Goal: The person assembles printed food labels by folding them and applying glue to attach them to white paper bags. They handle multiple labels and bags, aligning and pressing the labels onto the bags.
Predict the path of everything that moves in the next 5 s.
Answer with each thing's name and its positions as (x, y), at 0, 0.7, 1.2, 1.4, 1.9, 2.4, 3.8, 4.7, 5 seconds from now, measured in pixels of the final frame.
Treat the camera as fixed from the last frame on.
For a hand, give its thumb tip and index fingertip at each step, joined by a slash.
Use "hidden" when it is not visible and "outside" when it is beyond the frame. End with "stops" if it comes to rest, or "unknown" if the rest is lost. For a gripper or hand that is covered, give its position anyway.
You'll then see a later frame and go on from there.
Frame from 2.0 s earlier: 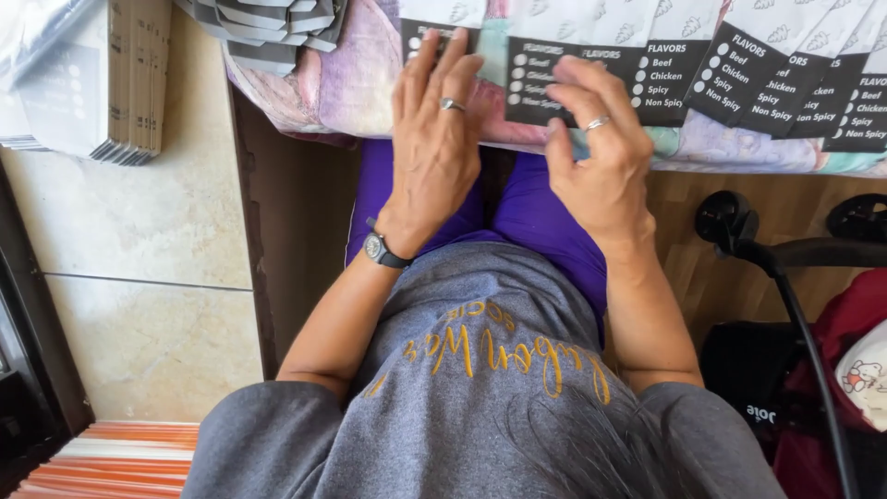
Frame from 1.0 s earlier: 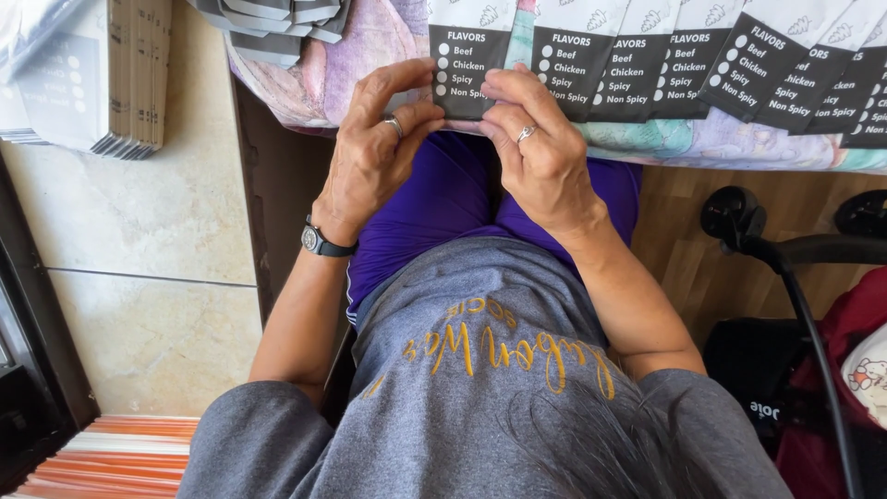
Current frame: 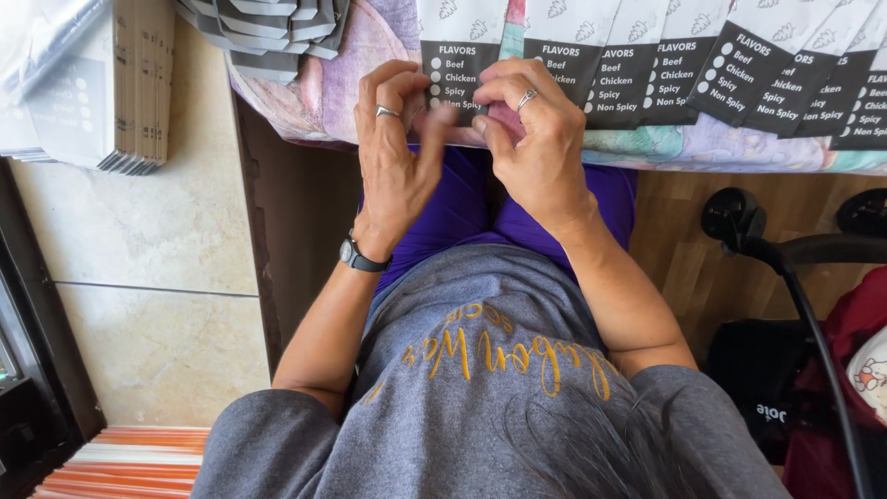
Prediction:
bunch of black-and-white paper bags: (700, 62) (700, 62) (701, 61) (681, 56) (697, 71) (645, 71) (593, 49) (630, 65) (654, 46)
left hand: (446, 108)/(426, 85) (414, 88)/(428, 84) (562, 30)/outside (663, 55)/outside (652, 66)/outside (624, 2)/(578, 29) (564, 47)/(502, 64) (604, 61)/outside outside
right hand: (485, 118)/(482, 103) (513, 112)/(485, 102) (748, 39)/outside (692, 71)/outside (755, 64)/outside (682, 59)/outside (603, 19)/(701, 11) (623, 36)/outside (637, 60)/outside

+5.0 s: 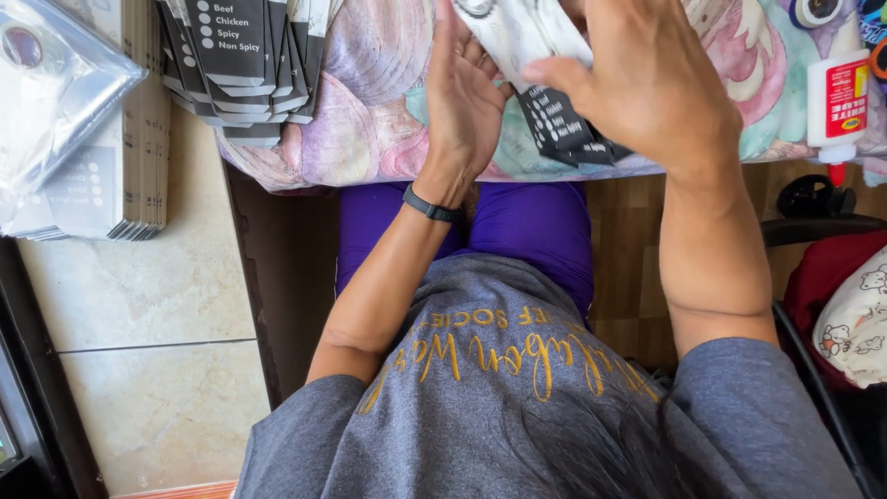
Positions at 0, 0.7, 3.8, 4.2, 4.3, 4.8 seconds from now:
bunch of black-and-white paper bags: (543, 67) (512, 73) (572, 83) (524, 79) (526, 94) (528, 110)
right hand: (531, 78)/(565, 3) (546, 141)/outside (707, 147)/(720, 59) (609, 138)/(687, 64) (612, 126)/(675, 68) (658, 148)/(693, 92)

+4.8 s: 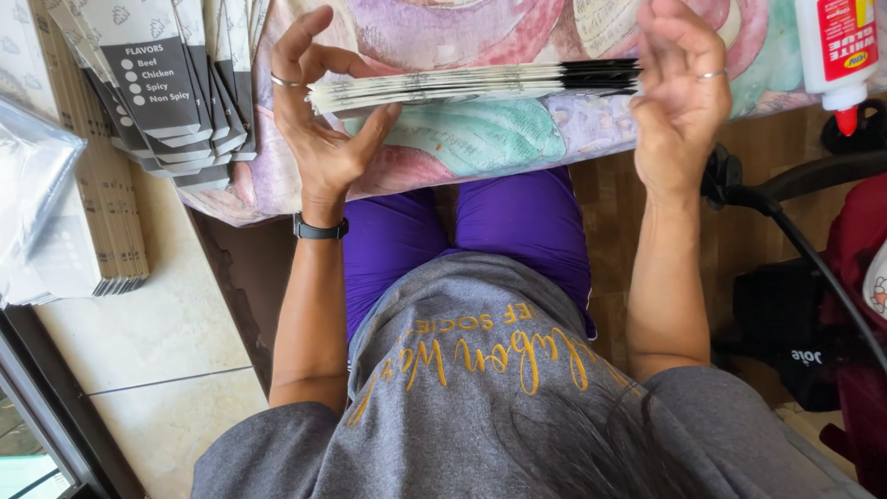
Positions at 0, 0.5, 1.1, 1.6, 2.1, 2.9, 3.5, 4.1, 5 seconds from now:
bunch of black-and-white paper bags: (474, 83) (480, 90) (484, 93) (477, 97) (475, 100) (475, 100) (472, 103) (472, 103) (466, 88)
left hand: (393, 99)/(326, 21) (401, 108)/(349, 46) (397, 107)/(349, 47) (396, 108)/(348, 50) (395, 107)/(352, 51) (392, 109)/(352, 60) (392, 111)/(350, 56) (392, 107)/(350, 56) (385, 106)/(356, 69)
right hand: (636, 99)/(659, 29) (645, 57)/(648, 53) (646, 87)/(675, 57) (622, 110)/(661, 56) (652, 78)/(664, 61) (608, 97)/(662, 61) (631, 84)/(646, 76) (635, 108)/(642, 101) (582, 140)/(658, 32)

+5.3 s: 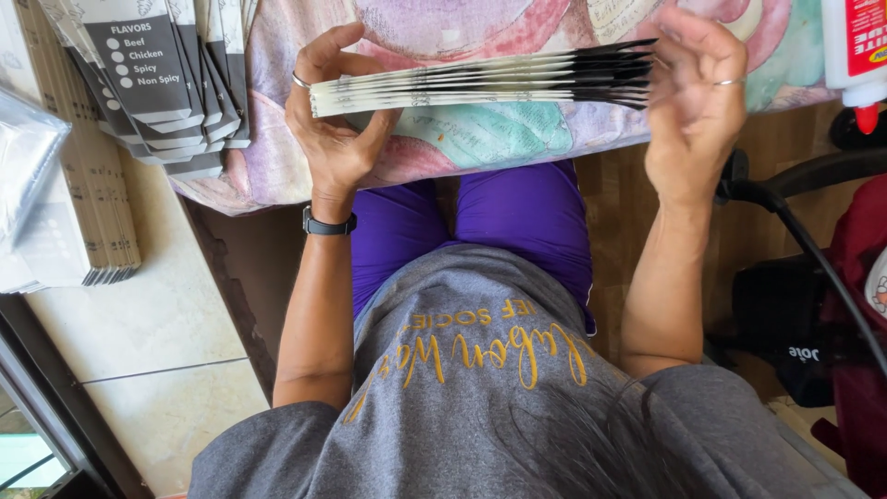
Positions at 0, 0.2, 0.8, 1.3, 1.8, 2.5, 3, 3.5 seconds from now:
bunch of black-and-white paper bags: (480, 80) (480, 76) (480, 90) (460, 133) (451, 216) (484, 233) (466, 238) (452, 228)
left hand: (394, 90)/(353, 31) (394, 89)/(360, 45) (395, 97)/(356, 48) (364, 146)/(308, 84) (576, 252)/(503, 255) (482, 194)/(487, 188) (484, 222)/(486, 207) (465, 179)/(469, 182)
right hand: (656, 84)/(678, 22) (653, 102)/(690, 6) (599, 100)/(628, 47) (616, 129)/(640, 109) (551, 239)/(595, 198) (552, 178)/(549, 162) (497, 208)/(505, 200) (481, 178)/(493, 169)

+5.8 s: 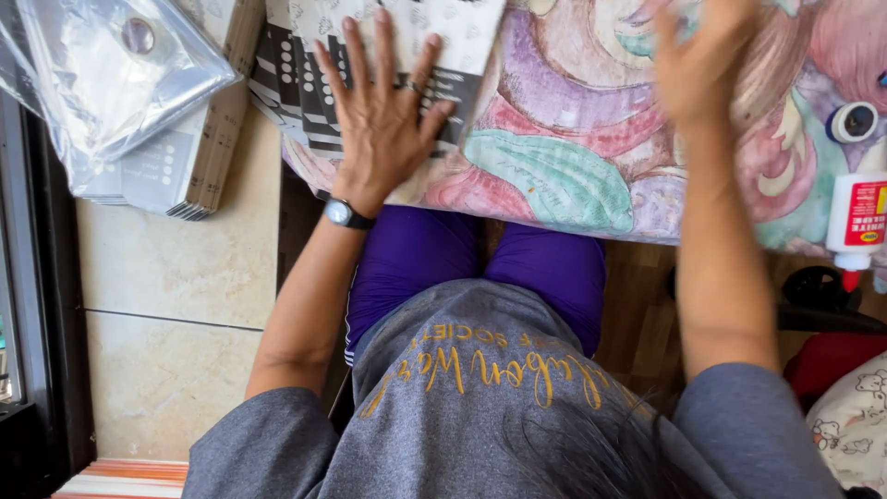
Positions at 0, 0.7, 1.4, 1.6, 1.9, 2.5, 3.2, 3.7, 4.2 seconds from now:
black-and-white flavors paper bag: hidden (602, 124) (600, 140) (600, 143) (596, 144) (654, 149) (794, 178) stops
black-and-white flavors paper bag: hidden (492, 119) (492, 119) (492, 119) (492, 119) (501, 109) (643, 150) (637, 148) (633, 150)
left hand: (460, 99)/(433, 28) (549, 181)/(557, 157) (567, 200)/(572, 188) (570, 192)/(572, 186) (571, 192)/(569, 185) (498, 168)/(534, 126) (596, 200)/(603, 185) (591, 200)/(590, 193) (591, 196)/(584, 199)
right hand: (612, 29)/(632, 4) (590, 192)/(594, 177) (589, 196)/(593, 199) (594, 191)/(596, 201) (597, 191)/(596, 192) (641, 194)/(637, 177) (637, 204)/(645, 197) (610, 194)/(615, 198) (611, 196)/(614, 200)

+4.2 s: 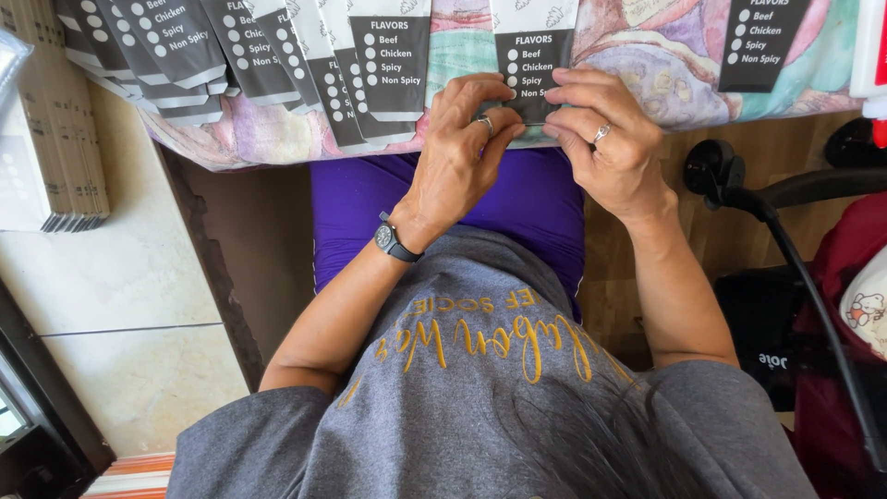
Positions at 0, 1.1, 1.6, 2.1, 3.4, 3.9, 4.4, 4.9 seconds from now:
black-and-white flavors paper bag: (759, 35) (759, 35) (788, 61) (796, 63) (790, 43) stops
black-and-white flavors paper bag: (534, 53) (547, 61) (706, 65) (720, 62) (697, 44) (697, 44) (697, 44) (717, 53)
black-and-white flavors paper bag: (391, 50) (391, 50) (391, 50) (391, 50) (541, 52) (540, 54) (543, 55) (571, 53)
left hand: (522, 119)/(516, 123) (512, 107)/(528, 85) (644, 107)/(689, 68) (664, 95)/(705, 60) (457, 102)/(491, 64) (524, 124)/(523, 113) (542, 115)/(524, 104) (547, 107)/(572, 81)
right hand: (544, 113)/(549, 118) (582, 112)/(567, 112) (766, 91)/(766, 69) (767, 88)/(770, 70) (534, 130)/(542, 106) (547, 117)/(551, 118) (554, 107)/(557, 109) (693, 96)/(684, 72)

